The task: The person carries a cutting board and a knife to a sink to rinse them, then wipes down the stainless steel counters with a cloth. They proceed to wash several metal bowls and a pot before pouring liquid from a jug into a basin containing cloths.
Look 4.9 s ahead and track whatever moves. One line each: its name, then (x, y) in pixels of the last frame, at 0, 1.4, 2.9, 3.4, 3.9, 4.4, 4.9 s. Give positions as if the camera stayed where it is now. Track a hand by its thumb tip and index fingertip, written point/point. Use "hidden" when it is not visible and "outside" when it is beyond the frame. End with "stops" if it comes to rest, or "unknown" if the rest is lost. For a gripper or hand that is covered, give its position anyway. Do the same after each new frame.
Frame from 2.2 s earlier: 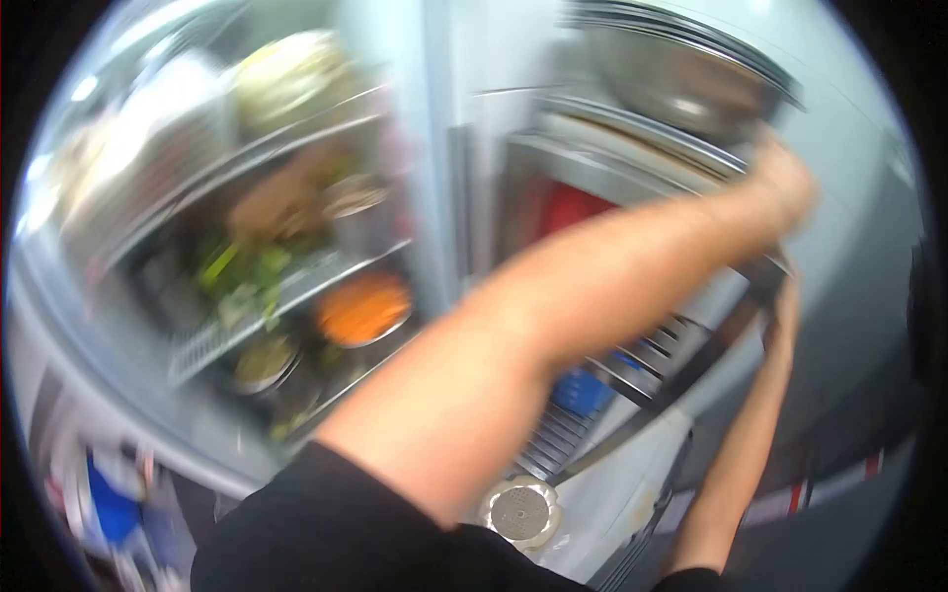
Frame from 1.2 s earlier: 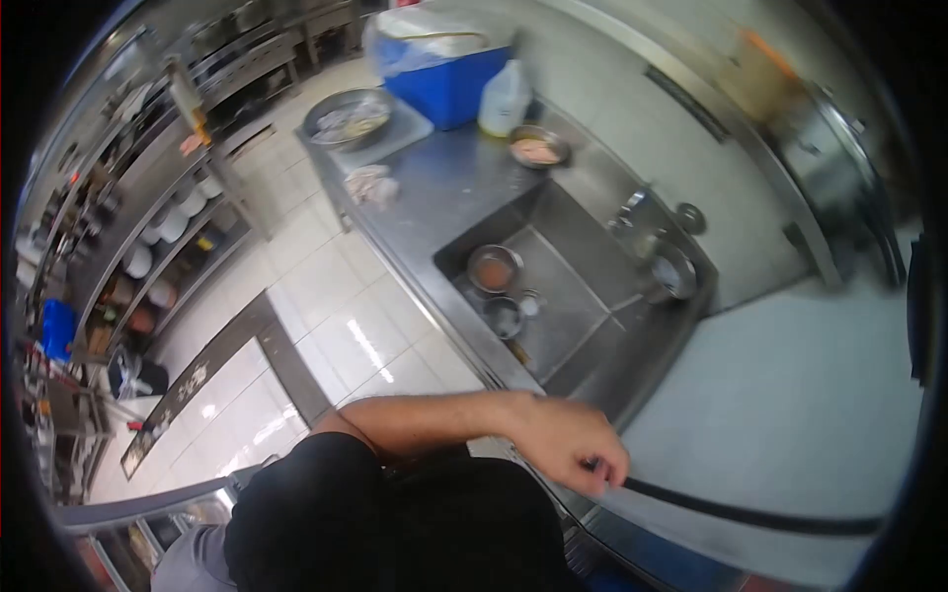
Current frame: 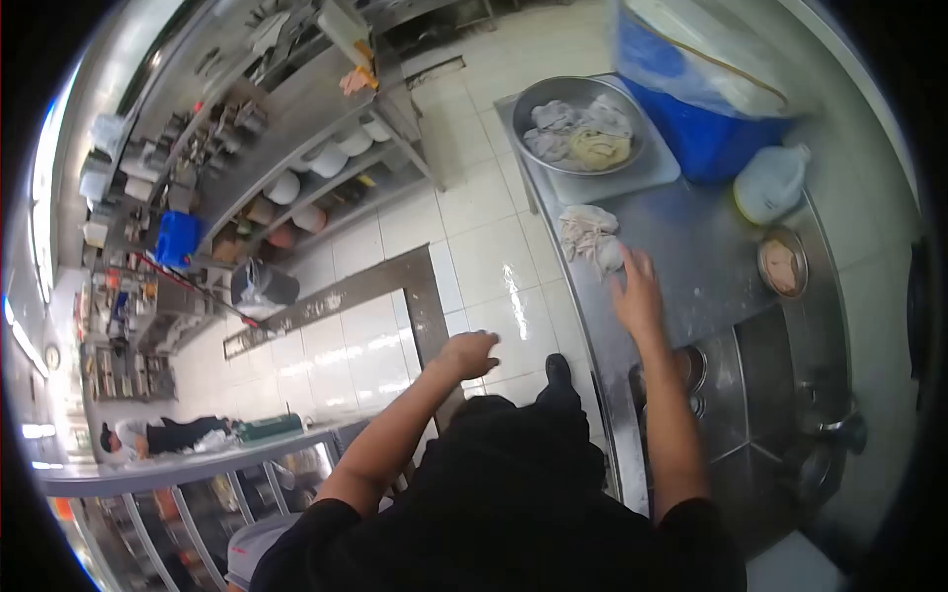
white cloth: (590, 237) (669, 286) (625, 315) (322, 232) (300, 256) (291, 267) (232, 308)
left hand: (500, 365)/(498, 343) (649, 323)/(671, 325) (618, 289)/(617, 286) (323, 210)/(324, 212) (288, 347)/(291, 346) (290, 404)/(301, 409) (276, 400)/(284, 402)
right hand: (619, 281)/(628, 248) (666, 283)/(684, 275) (595, 305)/(602, 299) (316, 225)/(314, 234) (328, 258)/(338, 257) (287, 277)/(291, 266) (235, 306)/(229, 305)

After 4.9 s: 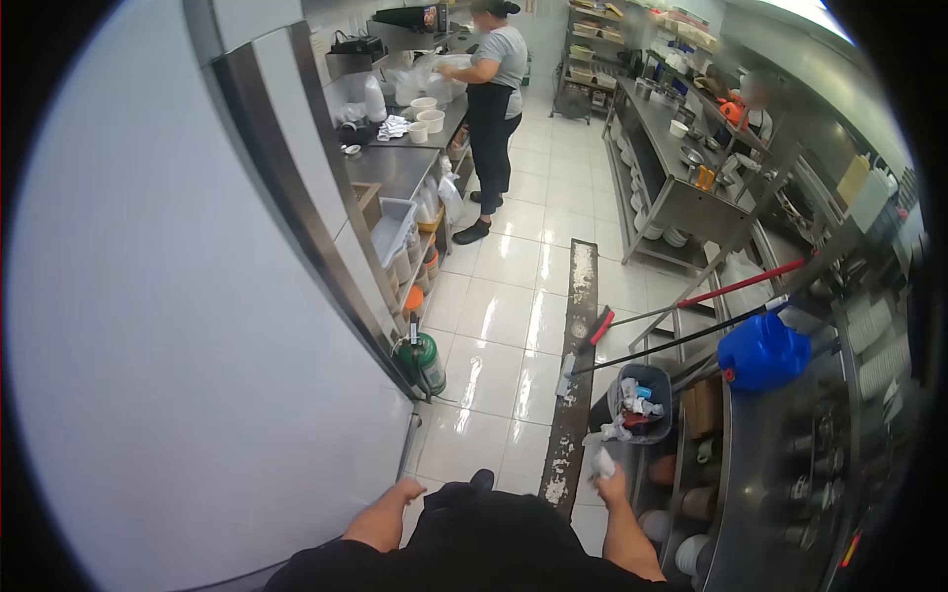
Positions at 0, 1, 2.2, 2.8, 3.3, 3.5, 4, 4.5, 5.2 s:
white cloth: (601, 463) (607, 258) (628, 181) (654, 222) (639, 190) hidden hidden hidden (638, 115)
steel pot of cream-colored sauce: hidden hidden (644, 91) (644, 91) (644, 91) (644, 91) (644, 91) (653, 94) (666, 104)
left hand: (428, 489)/(421, 494) (491, 280)/(486, 284) (620, 47)/(611, 46) (620, 41)/(612, 42) (651, 46)/(645, 45) (650, 47)/(645, 48) (643, 89)/(641, 83) (650, 91)/(650, 89) (660, 94)/(660, 89)
right hand: (599, 478)/(609, 462) (610, 260)/(615, 255) (627, 179)/(632, 185) (647, 218)/(653, 226) (632, 185)/(631, 190) (640, 162)/(639, 166) (622, 154)/(624, 165) (623, 123)/(621, 130) (639, 112)/(639, 118)

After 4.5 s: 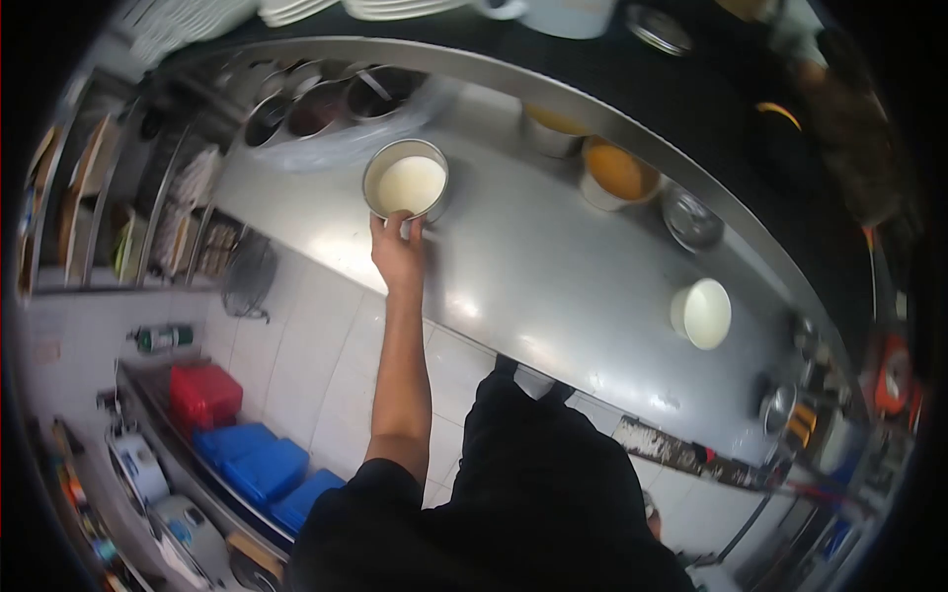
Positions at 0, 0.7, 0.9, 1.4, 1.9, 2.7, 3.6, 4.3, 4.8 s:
white cloth: hidden (688, 512) (716, 505) (775, 449) (777, 440) (776, 432) (788, 367) (788, 251) (803, 270)
steel pot of cream-colored sauce: (406, 182) (481, 155) stops
steel mixing bowl: (779, 408) (779, 408) (779, 408) (778, 410) (757, 413) (815, 344) (702, 430) (627, 465) (644, 449)
left hand: (420, 219)/(409, 213) (516, 233)/(487, 207) (641, 323)/(646, 296) (772, 402)/(768, 379) (746, 408)/(744, 392) (813, 324)/(812, 317) (685, 431)/(680, 417) (622, 483)/(616, 472) (637, 465)/(632, 455)
right hand: (641, 501)/(648, 503) (694, 518)/(694, 510) (726, 512)/(725, 504) (767, 452)/(782, 452) (771, 445)/(785, 437) (769, 437)/(781, 430) (793, 358)/(802, 357) (791, 256)/(791, 245) (814, 262)/(816, 252)

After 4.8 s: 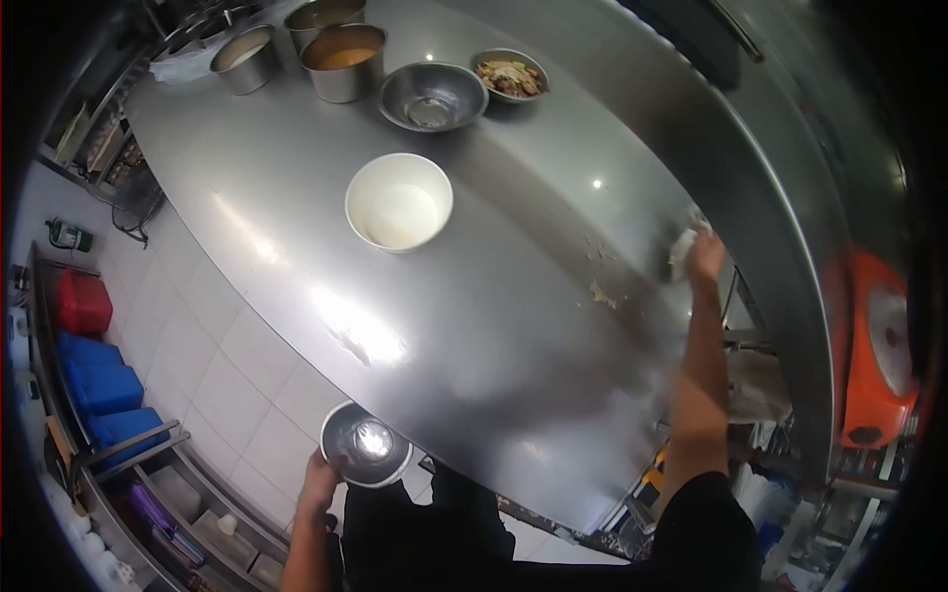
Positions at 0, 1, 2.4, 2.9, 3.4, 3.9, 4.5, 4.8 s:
white cloth: (686, 246) (514, 286) (605, 190) (473, 390) (438, 456) (625, 243) (400, 410) (410, 316)
steel mixing bowl: (366, 443) (386, 453) (388, 448) (421, 471) (420, 477) (407, 461) (395, 463) (377, 450)
left hand: (343, 457)/(345, 443) (360, 458)/(362, 443) (367, 456)/(362, 432) (399, 476)/(392, 452) (400, 487)/(392, 461) (387, 473)/(380, 445) (373, 470)/(368, 446) (363, 462)/(353, 437)
right hand: (703, 233)/(708, 220) (523, 284)/(512, 262) (621, 212)/(615, 188) (473, 412)/(451, 393) (469, 467)/(458, 444) (625, 225)/(632, 208) (403, 431)/(378, 420) (418, 344)/(408, 310)

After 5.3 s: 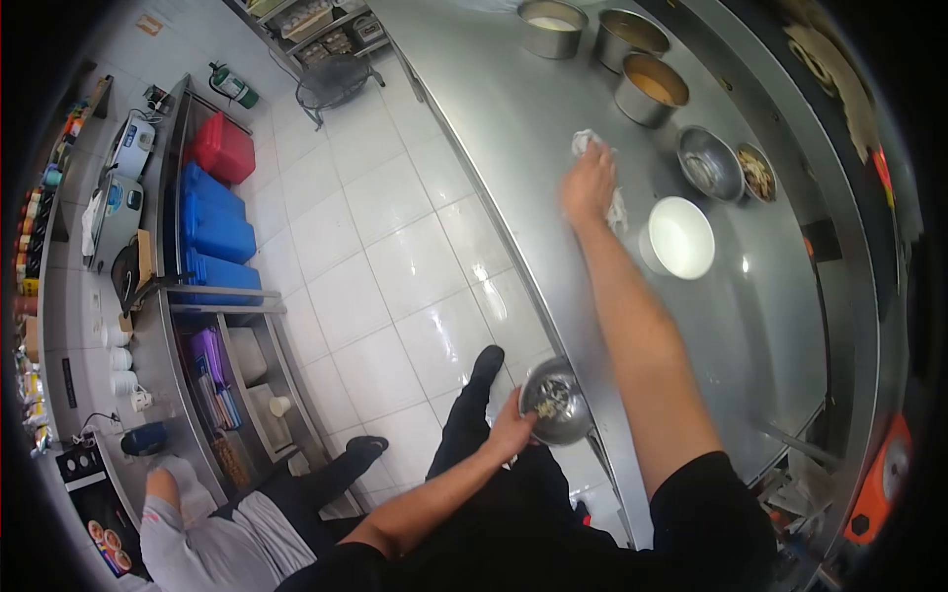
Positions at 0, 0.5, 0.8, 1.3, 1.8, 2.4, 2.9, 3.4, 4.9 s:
white cloth: (591, 154) (498, 104) (570, 230) (690, 396) (703, 368) (704, 400) (581, 261) (657, 268) (679, 503)
steel mixing bowl: (557, 401) (550, 397) (552, 400) (576, 437) (580, 441) (559, 438) (506, 377) (480, 337) (545, 418)
white paper bowl: (678, 238) (678, 238) (678, 238) (678, 238) (678, 238) (678, 238) (678, 238) (663, 193) (538, 96)
left hand: (534, 414)/(526, 385) (526, 400)/(527, 370) (527, 401)/(529, 373) (555, 437)/(558, 412) (562, 443)/(564, 419) (534, 442)/(534, 419) (476, 387)/(474, 366) (450, 345)/(454, 326) (526, 409)/(535, 396)
right hand: (585, 162)/(594, 143) (499, 103)/(487, 96) (528, 255)/(521, 257) (706, 396)/(697, 391) (695, 377)/(697, 359) (700, 404)/(719, 387) (575, 267)/(584, 250) (680, 251)/(689, 236) (667, 508)/(684, 500)

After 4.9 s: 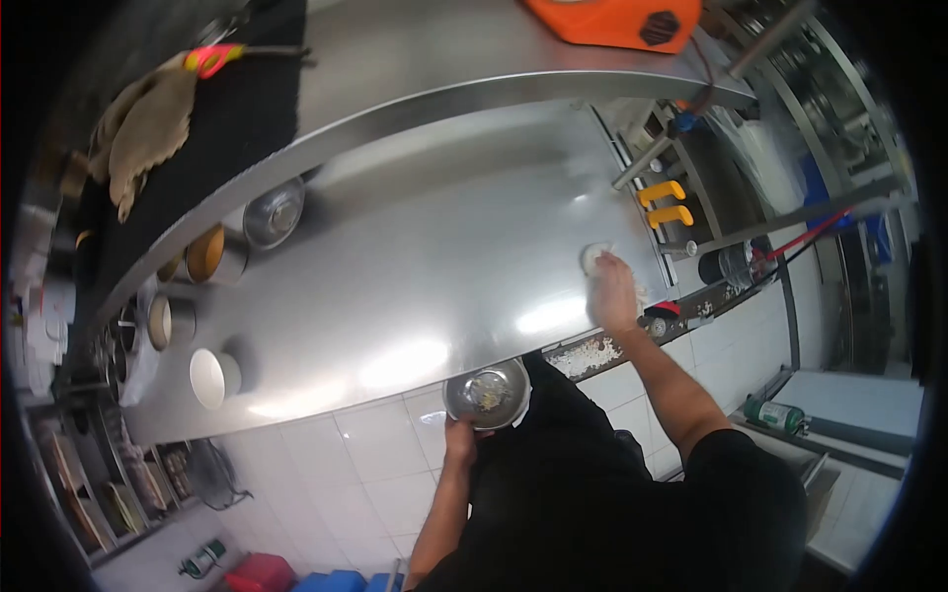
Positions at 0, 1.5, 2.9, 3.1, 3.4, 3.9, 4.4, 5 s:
white cloth: (600, 266) (698, 446) (839, 342) (852, 327) (850, 291) (840, 252) (838, 241) (832, 243)
steel mixing bowl: (487, 394) (680, 370) (836, 346) (841, 330) (852, 294) (846, 249) (850, 233) (846, 225)
left hand: (472, 414)/(466, 399) (672, 363)/(664, 358) (843, 330)/(837, 330) (846, 319)/(843, 315) (853, 285)/(854, 276) (844, 245)/(848, 236) (848, 231)/(852, 223) (845, 226)/(848, 215)
right hand: (602, 281)/(597, 260) (719, 444)/(714, 433) (838, 348)/(839, 337) (851, 336)/(853, 327) (850, 298)/(850, 290) (841, 257)/(840, 250) (837, 243)/(838, 234) (832, 245)/(832, 239)

